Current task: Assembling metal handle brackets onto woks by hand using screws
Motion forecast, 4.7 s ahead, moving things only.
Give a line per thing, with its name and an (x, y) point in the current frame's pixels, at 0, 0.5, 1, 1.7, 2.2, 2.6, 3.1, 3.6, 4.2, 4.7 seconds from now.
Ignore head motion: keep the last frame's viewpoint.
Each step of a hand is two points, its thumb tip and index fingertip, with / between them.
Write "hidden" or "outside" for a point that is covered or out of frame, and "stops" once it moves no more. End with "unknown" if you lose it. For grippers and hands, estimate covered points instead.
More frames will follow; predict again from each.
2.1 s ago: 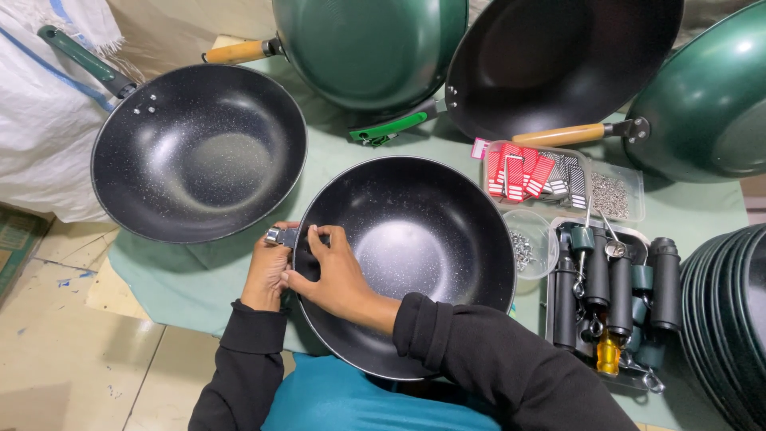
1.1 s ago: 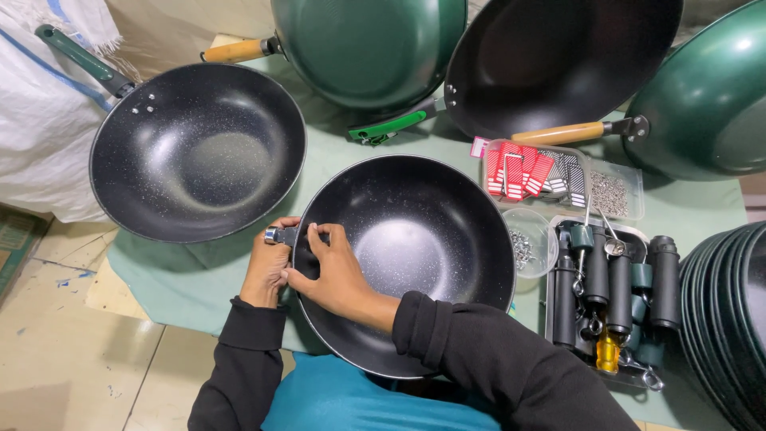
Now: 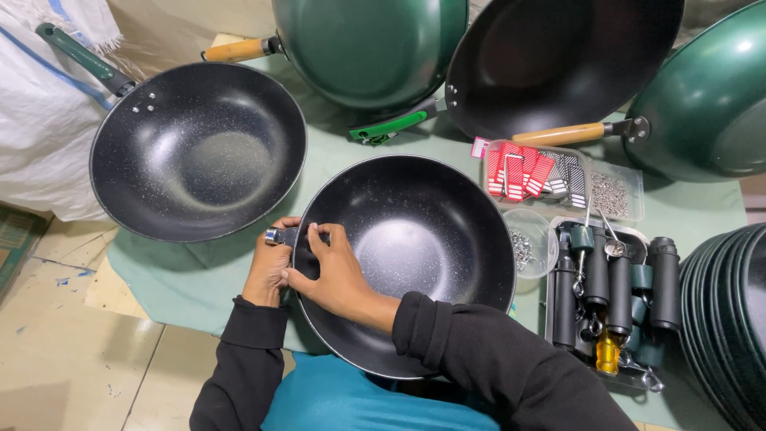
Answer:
green wok with black speckled interior, no handle: (405, 267) (404, 267) (404, 268) (403, 267) (404, 267) (403, 268) (398, 262) (364, 239) (396, 234) (443, 233)
shiny metal handle bracket: (280, 236) (280, 237) (280, 236) (280, 236) (281, 236) (280, 237) (274, 235) (236, 252) (466, 181) (556, 212)
left hand: (305, 232)/(301, 221) (309, 231)/(303, 218) (307, 229)/(303, 220) (311, 231)/(302, 218) (311, 230)/(303, 217) (309, 230)/(303, 221) (317, 230)/(329, 228) (269, 237)/(259, 225) (440, 159)/(437, 159) (540, 190)/(536, 189)
right hand: (283, 272)/(313, 225) (283, 272)/(313, 225) (283, 272)/(313, 225) (284, 271)/(314, 226) (282, 271)/(312, 225) (284, 272)/(316, 225) (274, 284)/(310, 224) (249, 312)/(271, 231) (437, 264)/(437, 203) (533, 252)/(538, 226)

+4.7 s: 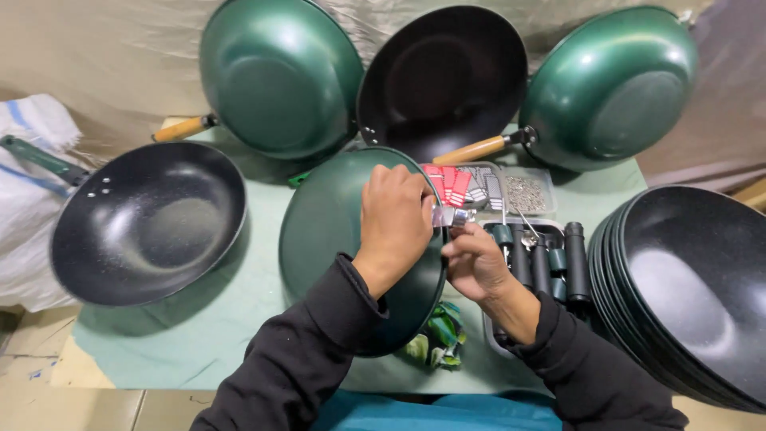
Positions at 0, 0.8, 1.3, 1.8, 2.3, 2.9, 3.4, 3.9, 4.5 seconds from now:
green wok with black speckled interior, no handle: (359, 251) (364, 266) stops
shiny metal handle bracket: (448, 217) (454, 245) stops
left hand: (428, 201)/(423, 200) (439, 229)/(435, 230) (436, 225)/(440, 228) (438, 228)/(438, 228) (439, 229)/(438, 229) (441, 230)/(437, 229) stops

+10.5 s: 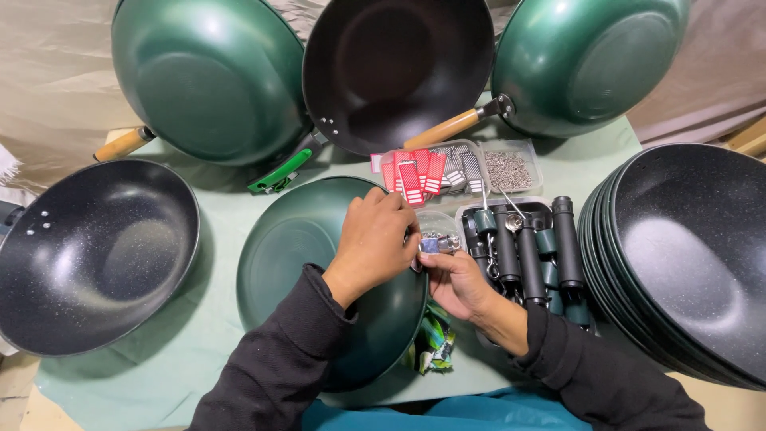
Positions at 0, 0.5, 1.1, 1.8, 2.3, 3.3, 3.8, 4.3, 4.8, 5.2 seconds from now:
green wok with black speckled interior, no handle: (332, 283) (331, 283) (332, 284) (332, 283) (332, 284) (331, 274) (329, 279) (268, 330) (239, 349) (220, 345)
shiny metal handle bracket: (433, 244) (435, 244) (435, 245) (434, 246) (429, 246) (423, 225) (414, 216) (318, 250) (235, 265) (165, 249)
left hand: (415, 237)/(408, 237) (417, 239)/(410, 235) (415, 238)/(411, 237) (414, 233)/(420, 228) (405, 225)/(415, 220) (392, 220)/(403, 210) (360, 224)/(372, 208) (271, 267)/(275, 238) (201, 290)/(230, 294) (170, 285)/(197, 272)
right hand: (422, 260)/(420, 248) (422, 262)/(421, 248) (423, 260)/(421, 246) (427, 265)/(426, 254) (424, 261)/(419, 246) (419, 238)/(410, 238) (408, 228)/(405, 238) (318, 260)/(303, 264) (240, 279)/(247, 279) (159, 255)/(169, 238)

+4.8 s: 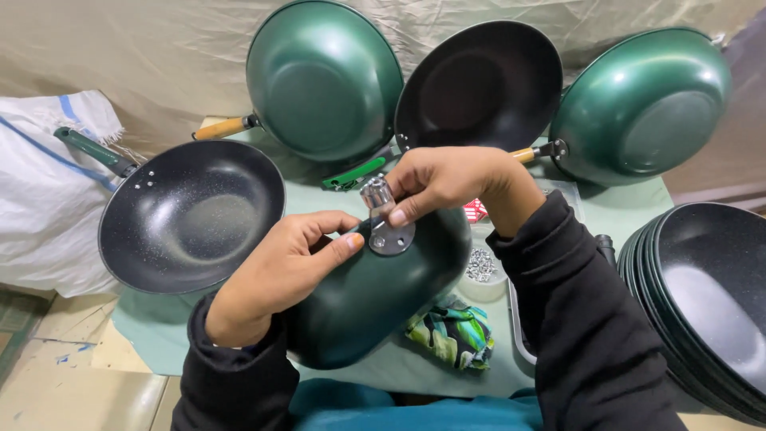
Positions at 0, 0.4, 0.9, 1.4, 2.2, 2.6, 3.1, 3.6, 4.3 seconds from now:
green wok with black speckled interior, no handle: (373, 281) (358, 277) (348, 271) (338, 276) (345, 270) (347, 266) (355, 269) (359, 275) (356, 279)
shiny metal handle bracket: (384, 215) (333, 196) (276, 209) (252, 221) (258, 225) (242, 233) (228, 252) (245, 273) (250, 286)
left hand: (353, 231)/(370, 240) (332, 223)/(348, 218) (282, 231)/(294, 228) (268, 243)/(274, 246) (263, 242)/(272, 247) (250, 251)/(256, 256) (253, 260)/(252, 230) (268, 276)/(267, 279) (281, 298)/(275, 284)
right hand: (388, 226)/(388, 229) (332, 198)/(335, 189) (294, 213)/(299, 211) (269, 235)/(274, 233) (387, 172)/(390, 191) (415, 173)/(422, 194) (389, 299)/(405, 285) (377, 353)/(386, 360) (401, 349)/(405, 328)

